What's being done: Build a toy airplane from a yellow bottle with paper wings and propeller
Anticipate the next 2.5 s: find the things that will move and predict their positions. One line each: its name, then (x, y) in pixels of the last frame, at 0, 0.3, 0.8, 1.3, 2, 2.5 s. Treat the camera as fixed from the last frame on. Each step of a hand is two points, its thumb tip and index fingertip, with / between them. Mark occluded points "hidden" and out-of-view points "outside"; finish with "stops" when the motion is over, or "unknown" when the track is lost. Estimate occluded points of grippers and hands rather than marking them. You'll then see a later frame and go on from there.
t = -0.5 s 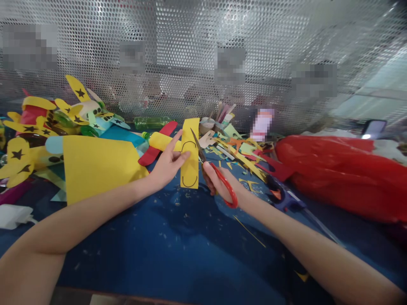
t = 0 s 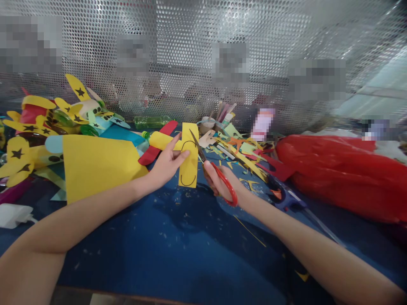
yellow paper piece with oval outline: (188, 159) (187, 159) (181, 157) (179, 157) (184, 154) (183, 141)
right hand: (202, 161)/(212, 181) (202, 161)/(214, 179) (203, 160)/(215, 178) (203, 160)/(216, 177) (200, 162)/(214, 180) (206, 166)/(212, 191)

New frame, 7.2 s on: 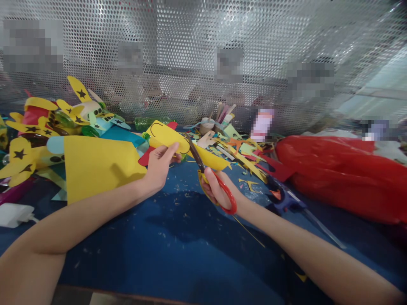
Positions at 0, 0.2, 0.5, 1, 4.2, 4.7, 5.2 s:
red and yellow handled scissors: hidden (206, 175) (205, 175) (204, 175) (216, 159) (207, 168) (206, 173)
yellow paper piece with oval outline: (169, 138) (169, 137) (168, 136) (170, 132) (190, 158) (185, 161) (182, 158)
left hand: (180, 144)/(179, 151) (180, 143)/(178, 151) (178, 142)/(177, 151) (181, 142)/(180, 150) (188, 152)/(188, 153) (190, 151)/(188, 152) (189, 147)/(189, 148)

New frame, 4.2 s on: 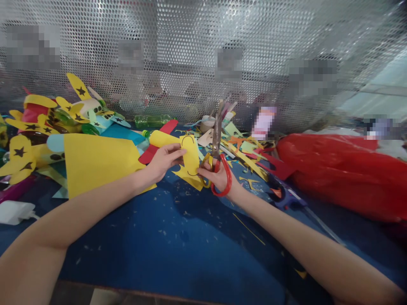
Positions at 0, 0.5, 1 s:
red and yellow handled scissors: (217, 157) (208, 165) (207, 171)
right hand: (194, 169)/(208, 169) (200, 164)/(199, 177) (201, 167)/(208, 185)

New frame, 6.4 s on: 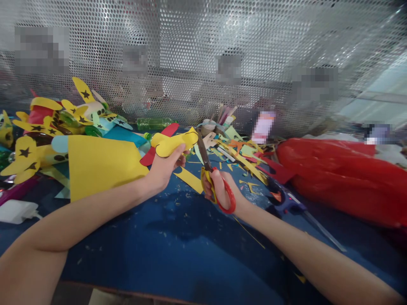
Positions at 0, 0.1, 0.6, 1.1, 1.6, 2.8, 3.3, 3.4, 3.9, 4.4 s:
left hand: (187, 144)/(185, 144) (186, 144)/(184, 144) (189, 147)/(187, 153) (190, 149)/(189, 154) (188, 149)/(188, 152) (183, 145)/(183, 147) (180, 143)/(180, 150) (180, 143)/(180, 150) (177, 141)/(174, 147) (181, 140)/(179, 148)
right hand: (210, 167)/(211, 188) (210, 167)/(207, 190) (210, 164)/(200, 184) unknown

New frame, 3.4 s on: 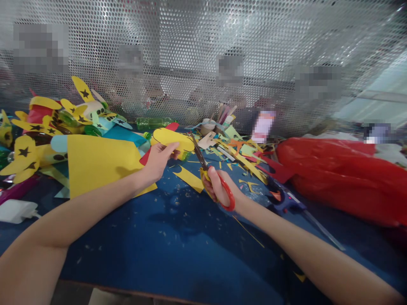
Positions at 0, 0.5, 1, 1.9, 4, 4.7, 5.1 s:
yellow paper piece with oval outline: (174, 140) (172, 137) (171, 137) (178, 140) (182, 149) stops
left hand: (179, 143)/(179, 149) (176, 140)/(174, 147) (180, 140)/(179, 148) (185, 145)/(184, 152) (187, 141)/(188, 147) (186, 140)/(184, 151) (184, 141)/(182, 153)

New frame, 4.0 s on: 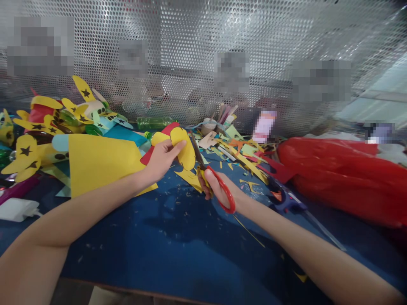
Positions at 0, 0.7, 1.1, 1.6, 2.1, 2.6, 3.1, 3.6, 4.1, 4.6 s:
red and yellow handled scissors: (205, 172) (206, 172) (205, 172) (205, 171) (207, 172) (207, 172) (206, 172) (210, 164) stops
yellow paper piece with oval outline: (183, 148) (183, 147) (183, 148) (183, 148) (185, 151) (188, 155) (188, 156) (187, 168) (188, 171) (195, 168)
left hand: (188, 141)/(189, 147) (187, 140)/(184, 150) (185, 140)/(183, 152) (184, 140)/(182, 151) (188, 142)/(189, 149) (191, 147)/(193, 153) (192, 148)/(194, 155) (194, 164)/(191, 166) (194, 168)/(192, 166) (196, 169)/(198, 176)
right hand: (202, 169)/(206, 188) (201, 170)/(207, 189) (201, 170)/(209, 189) (201, 170)/(211, 189) (202, 172)/(199, 194) (204, 169)/(205, 192) (202, 170)/(211, 190) (209, 166)/(218, 170) (195, 180)/(188, 174) (196, 173)/(202, 174)

